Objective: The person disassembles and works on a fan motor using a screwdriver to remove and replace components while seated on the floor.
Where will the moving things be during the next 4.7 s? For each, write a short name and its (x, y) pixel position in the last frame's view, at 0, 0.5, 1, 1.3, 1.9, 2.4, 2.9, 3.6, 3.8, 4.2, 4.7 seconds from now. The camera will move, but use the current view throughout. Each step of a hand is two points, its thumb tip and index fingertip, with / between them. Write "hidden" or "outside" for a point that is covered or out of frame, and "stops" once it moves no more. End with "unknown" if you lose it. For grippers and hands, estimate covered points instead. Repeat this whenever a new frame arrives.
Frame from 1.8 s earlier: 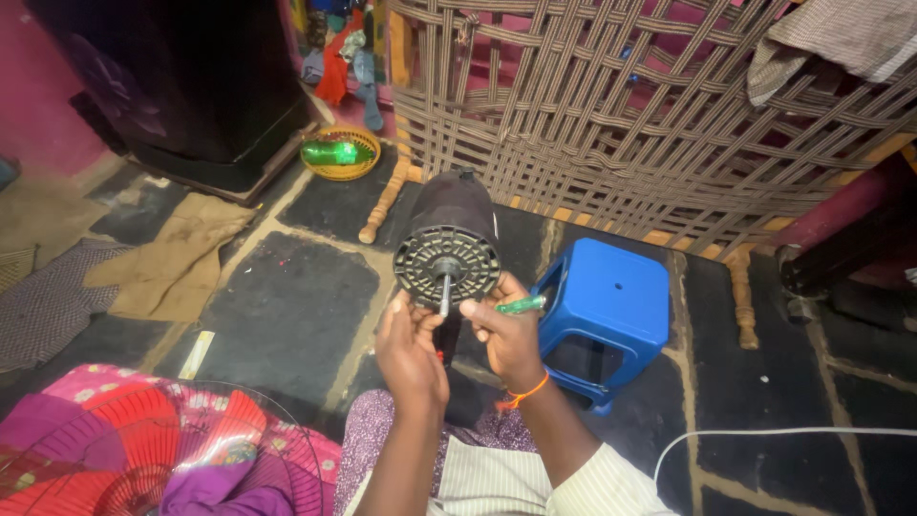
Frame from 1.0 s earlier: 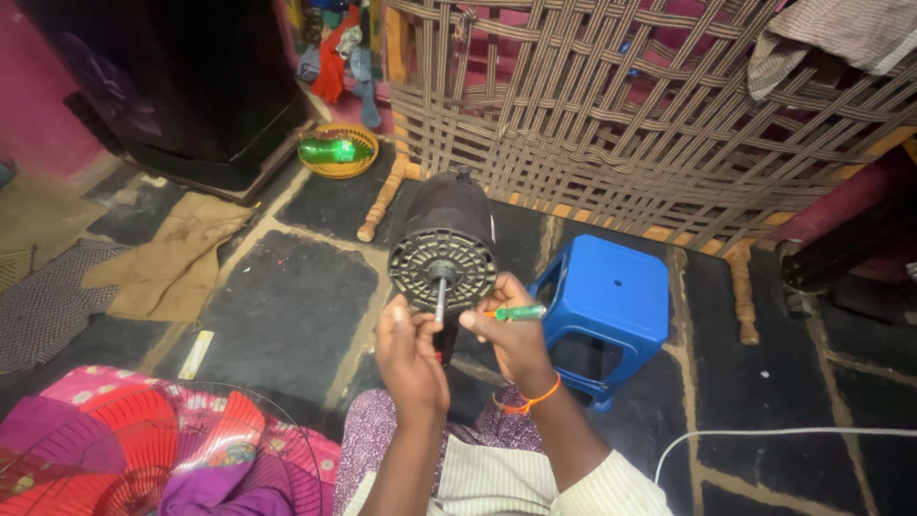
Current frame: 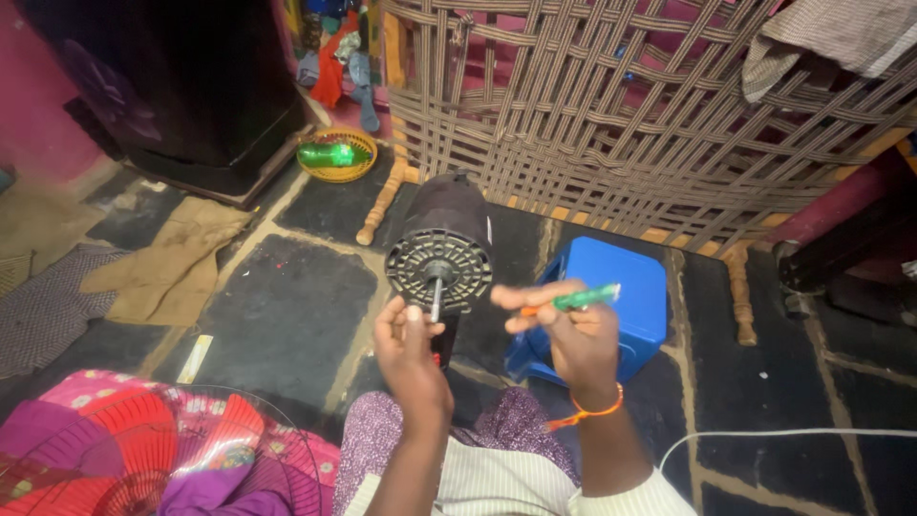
green and orange screwdriver: (573, 301) (510, 325) (505, 318) (502, 317) (501, 301) (498, 310) (488, 318) (501, 299) (497, 299) (484, 309) (495, 289)
left hand: (415, 312)/(407, 297) (426, 320)/(396, 301) (435, 316)/(426, 305) (439, 313)/(432, 302) stops
right hand: (547, 310)/(530, 298) (487, 321)/(505, 311) (481, 317)/(499, 306) (476, 311)/(498, 304) (474, 296)/(493, 293) (469, 302)/(493, 299) (463, 304)/(486, 303) (474, 292)/(492, 289) (471, 294)/(487, 290) (464, 310)/(468, 307) (473, 290)/(484, 284)

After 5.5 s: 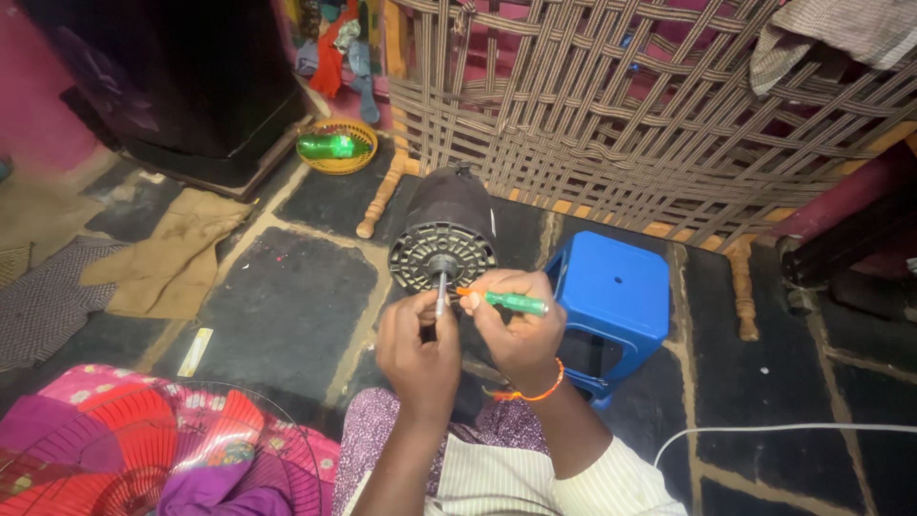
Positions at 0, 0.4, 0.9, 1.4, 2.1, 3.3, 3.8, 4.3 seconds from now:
green and orange screwdriver: (503, 300) (502, 301) (503, 303) (503, 312) (481, 346) (499, 328) (479, 337) (498, 306)
right hand: (474, 293)/(494, 287) (473, 295)/(494, 288) (473, 298)/(495, 293) (472, 304)/(498, 300) (458, 327)/(484, 328) (469, 313)/(500, 313) (457, 314)/(476, 319) (471, 296)/(490, 295)

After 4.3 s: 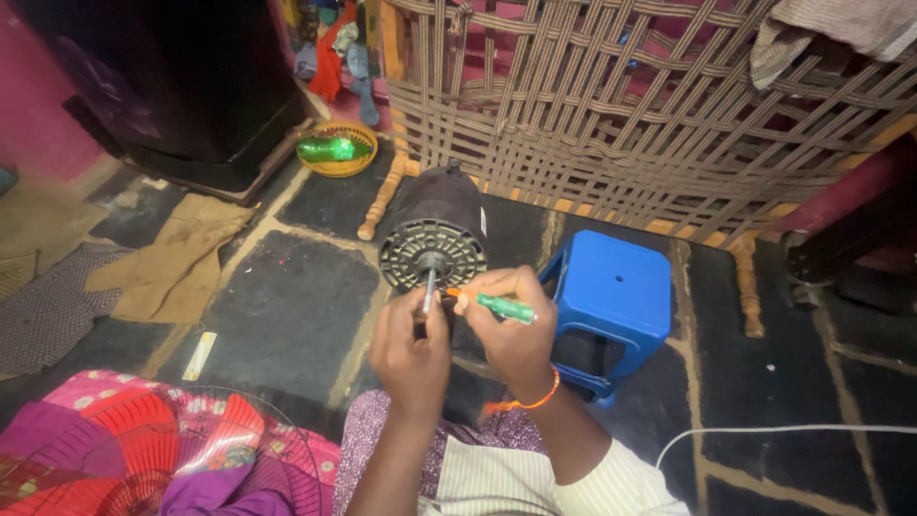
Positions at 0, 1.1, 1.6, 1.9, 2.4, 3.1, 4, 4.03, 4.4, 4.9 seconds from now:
green and orange screwdriver: (493, 304) (495, 323) (484, 333) (469, 341) (500, 307) (498, 311) (483, 281) (483, 280) (496, 291) (478, 340)
right hand: (465, 294)/(484, 294) (469, 309)/(494, 310) (459, 313)/(483, 316) (448, 318)/(468, 323) (472, 294)/(483, 300) (470, 302)/(487, 303) (458, 284)/(454, 282) (458, 284)/(453, 282) (463, 286)/(464, 283) (459, 325)/(458, 317)

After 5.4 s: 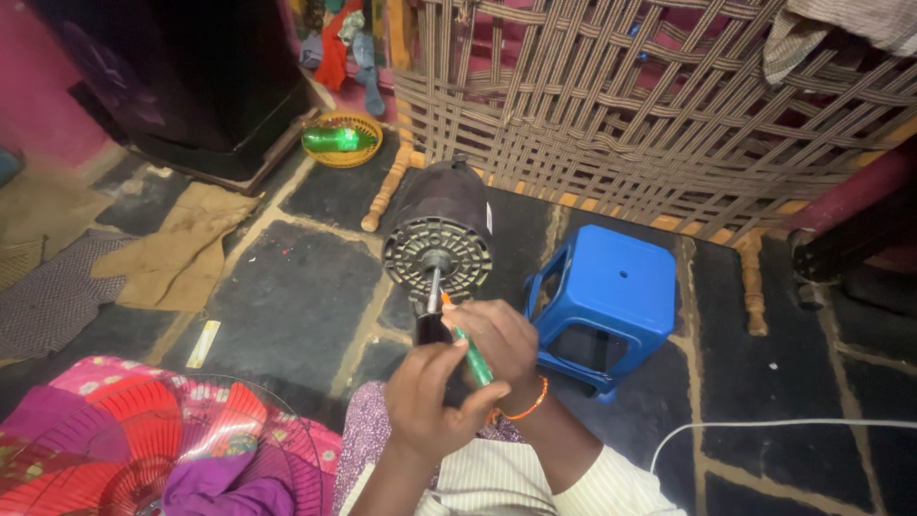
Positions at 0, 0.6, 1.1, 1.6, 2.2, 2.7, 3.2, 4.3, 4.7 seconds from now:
green and orange screwdriver: (468, 348) (460, 350) (448, 351) (428, 353) (424, 356) (430, 347) (429, 348) (437, 331) (430, 345)
left hand: (509, 388)/(460, 346) (494, 389)/(462, 370) (479, 387)/(451, 370) (441, 366)/(415, 373) (435, 374)/(406, 372) (437, 381)/(424, 366) (444, 360)/(412, 378) (438, 365)/(435, 350) (456, 365)/(410, 358)
right hand: (452, 329)/(451, 310) (443, 330)/(447, 316) (442, 334)/(443, 316) (420, 349)/(427, 329) (419, 335)/(427, 318) (426, 327)/(432, 314) (445, 294)/(455, 288) (446, 292)/(452, 291) (444, 291)/(460, 280)

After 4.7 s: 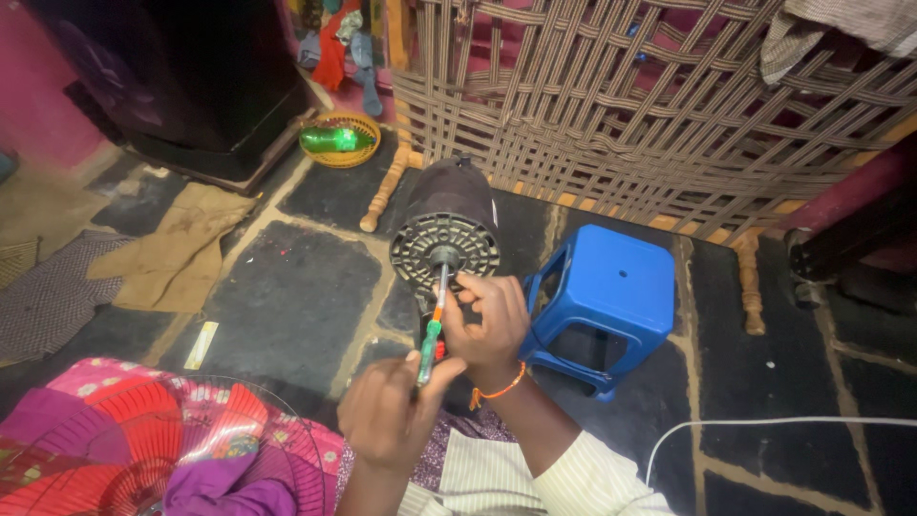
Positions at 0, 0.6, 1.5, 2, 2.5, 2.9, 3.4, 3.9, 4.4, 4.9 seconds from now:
green and orange screwdriver: (431, 341) (450, 345) (495, 315) (503, 315) (499, 315) (497, 315) (505, 292) (501, 294) (498, 307) (498, 299)
left hand: (457, 361)/(411, 354) (490, 381)/(439, 366) (442, 293)/(434, 284) stops
right hand: (444, 288)/(460, 277) (425, 331)/(446, 319) (474, 306)/(481, 296) (485, 305)/(489, 293) (479, 304)/(484, 294) (480, 307)/(482, 295) (486, 292)/(484, 280) (479, 296)/(479, 284) stops

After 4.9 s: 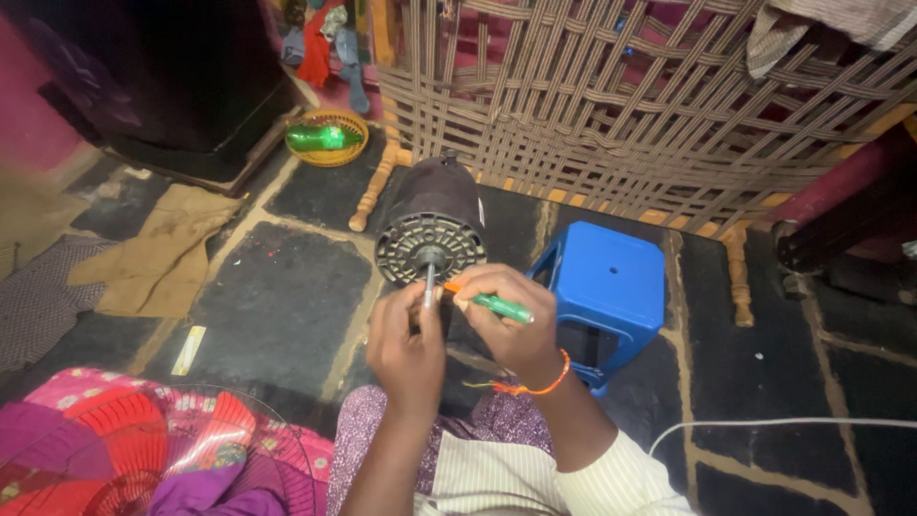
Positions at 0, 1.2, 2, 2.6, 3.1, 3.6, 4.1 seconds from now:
green and orange screwdriver: (490, 302) (505, 298) (482, 311) (493, 287) (486, 297) (537, 299) (512, 217)
black fan motor: (433, 228) (435, 227) (435, 226) (433, 229) (431, 227) (429, 235) (424, 245)
left hand: (430, 297)/(423, 286) (429, 299)/(424, 287) (433, 296)/(425, 284) (430, 295)/(425, 286) (431, 301)/(422, 291) (430, 296)/(420, 291) (386, 323)/(368, 286)
right hand: (465, 300)/(468, 293) (467, 296)/(474, 291) (458, 298)/(460, 294) (468, 286)/(466, 281) (456, 299)/(456, 292) (505, 288)/(516, 283) (500, 198)/(489, 186)

